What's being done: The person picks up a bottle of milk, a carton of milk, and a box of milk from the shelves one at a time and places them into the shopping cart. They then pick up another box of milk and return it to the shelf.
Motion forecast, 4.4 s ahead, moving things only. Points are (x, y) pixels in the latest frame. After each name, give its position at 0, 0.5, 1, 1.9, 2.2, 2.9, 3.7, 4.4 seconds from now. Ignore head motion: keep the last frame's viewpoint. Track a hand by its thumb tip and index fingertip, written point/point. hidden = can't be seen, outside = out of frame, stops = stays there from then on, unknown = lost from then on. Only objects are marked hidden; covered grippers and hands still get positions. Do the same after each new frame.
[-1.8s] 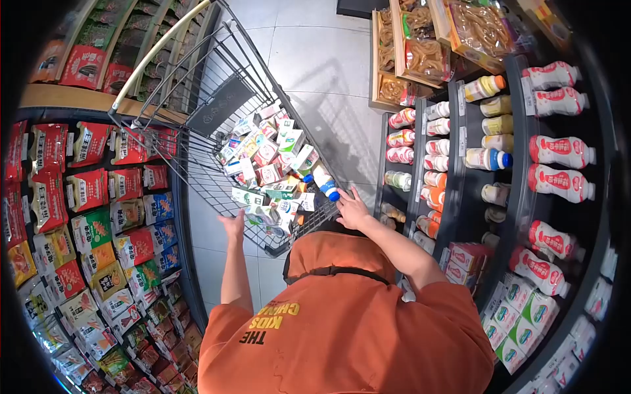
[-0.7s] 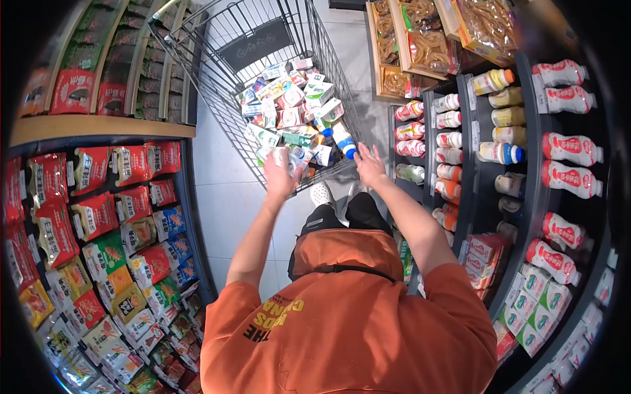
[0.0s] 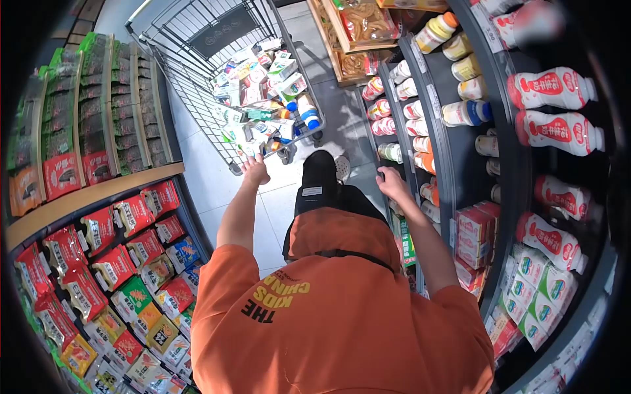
metal wire shopping cart: (240, 77) (254, 62) (255, 69) (250, 62) stops
white drink bottle with blue cap: (308, 111) (308, 111) (308, 111) (305, 106) (302, 94) (389, 152) (413, 154) (426, 184)
left hand: (262, 176)/(258, 157) (260, 172)/(256, 147) (271, 154)/(268, 142) (317, 116)/(315, 112) (316, 97)/(310, 92) (405, 91)/(404, 83) (393, 181)/(396, 142) (401, 206)/(398, 143)
right hand: (376, 177)/(380, 169) (388, 209)/(387, 210) (388, 200)/(386, 198) (400, 228)/(398, 226) (399, 210)/(398, 210) (412, 183)/(381, 152) (436, 163)/(431, 131) (449, 214)/(456, 164)

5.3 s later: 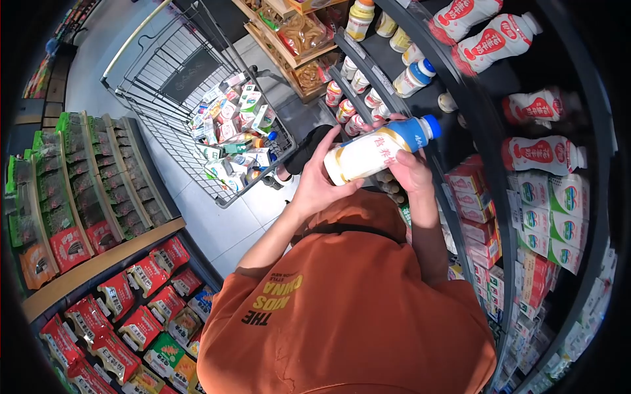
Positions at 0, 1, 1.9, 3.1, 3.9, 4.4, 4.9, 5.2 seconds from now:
white drink bottle with blue cap: (381, 151) (425, 98) stops
white drink bottle with blue cap: hidden (258, 133) (269, 138) (239, 106) (347, 116) (363, 128) (405, 141) (435, 142)
left hand: (361, 184)/(339, 130) (245, 177)/(238, 173) (279, 144)/(276, 140) (225, 128)/(226, 123) (312, 160)/(315, 117) (319, 161)/(336, 138) (346, 166)/(337, 134) (320, 162)/(318, 145)
right hand: (397, 155)/(392, 117) (421, 101)/(436, 86) (409, 159)/(409, 155) (302, 150)/(300, 115) (363, 127)/(342, 94) (384, 128)/(364, 110) (414, 143)/(415, 127) (427, 149)/(442, 128)

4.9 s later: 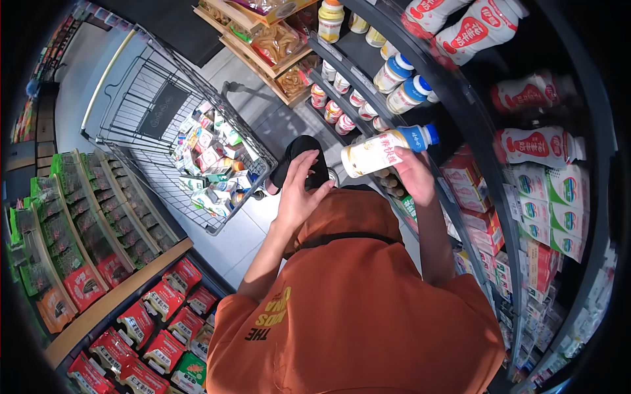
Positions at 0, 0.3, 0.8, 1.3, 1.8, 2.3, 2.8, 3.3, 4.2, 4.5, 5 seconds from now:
white drink bottle with blue cap: (388, 151) (421, 146) (426, 118) stops
yellow and white drink bottle with orange cap: (232, 164) (232, 164) (232, 164) (232, 164) (232, 164) (232, 164) (226, 171) (225, 170) (277, 143) (354, 119) (391, 131)
left hand: (332, 183)/(318, 153) (307, 180)/(302, 163) (267, 200)/(251, 186) (271, 202)/(254, 189) (271, 209)/(253, 197) (247, 177)/(240, 175) (243, 174)/(243, 176) (243, 177)/(242, 179) (258, 175)/(245, 138) (343, 183)/(306, 131) (346, 179)/(322, 135)
right hand: (399, 151)/(398, 132) (414, 152)/(427, 129) (423, 121)/(439, 104) (420, 130)/(440, 114) (390, 154)/(399, 137) (378, 162)/(376, 155) (394, 179)/(394, 174) (390, 182)/(391, 176) (305, 172)/(277, 143) (358, 148)/(322, 103) (379, 147)/(366, 102)

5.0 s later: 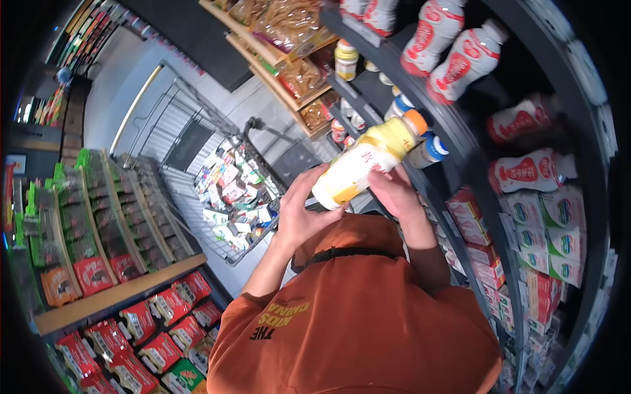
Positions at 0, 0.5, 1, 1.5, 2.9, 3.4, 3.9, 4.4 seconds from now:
yellow and white drink bottle with orange cap: (368, 161) (455, 159) (368, 186) (339, 115) (357, 70) stops
left hand: (343, 204)/(324, 165) (354, 203)/(343, 171) (351, 217)/(341, 185) (299, 221)/(291, 209) (292, 264)/(286, 260) (293, 257)/(287, 252) (282, 250)/(273, 244) (282, 243)/(259, 227)
right hand: (369, 177)/(365, 138) (423, 174)/(449, 143) (366, 201)/(371, 168) (334, 124)/(343, 101) (349, 70)/(358, 57) (344, 148)/(348, 135) (356, 169)/(357, 165) (363, 175)/(362, 171)

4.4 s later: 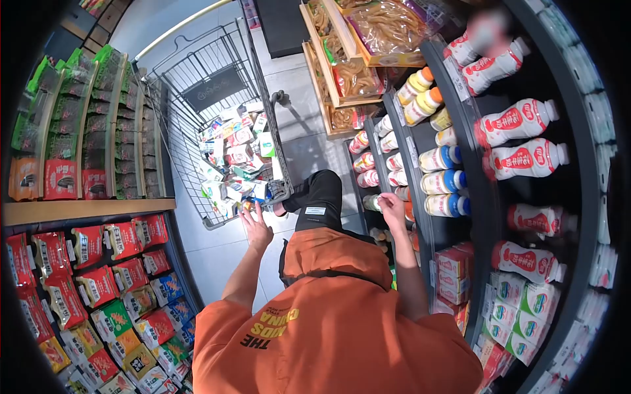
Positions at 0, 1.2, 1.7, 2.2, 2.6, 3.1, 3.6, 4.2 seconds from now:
metal wire shopping cart: (224, 133) (216, 135) (218, 132) (219, 133) (224, 128) (238, 141) (240, 173) (236, 202)
left hand: (270, 227)/(255, 202) (267, 218)/(259, 194) (255, 211)/(249, 195) (256, 214)/(256, 201) (260, 218)/(259, 199) (271, 225)/(263, 202) (283, 264)/(277, 240) (315, 259)/(301, 243)
right hand: (379, 198)/(379, 194) (358, 206)/(359, 205) (350, 209)/(350, 207) (352, 229)/(354, 228) (361, 242)/(362, 240) (381, 288)/(381, 285) (374, 325)/(373, 321) (374, 348)/(373, 344)

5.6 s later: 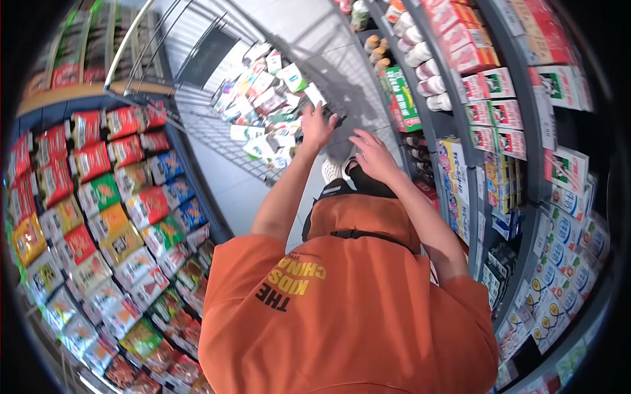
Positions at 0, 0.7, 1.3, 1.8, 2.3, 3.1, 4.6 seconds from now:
metal wire shopping cart: (245, 87) (251, 114) (253, 102) (253, 102) (253, 102) (253, 102) (251, 111)
green and white milk carton: (259, 148) (259, 148) (259, 148) (270, 166) (335, 224) (441, 273) (456, 282)
left hand: (334, 118)/(312, 102) (269, 185)/(246, 182) (255, 180)/(230, 174) (283, 167)/(255, 152) (338, 210)/(336, 219) (427, 283)/(439, 256) (349, 197)/(334, 173)
right hand: (360, 154)/(353, 138) (346, 172)/(335, 158) (344, 174)/(332, 159) (362, 190)/(365, 176) (345, 229)/(355, 194) (444, 272)/(445, 256) (462, 282)/(463, 264)

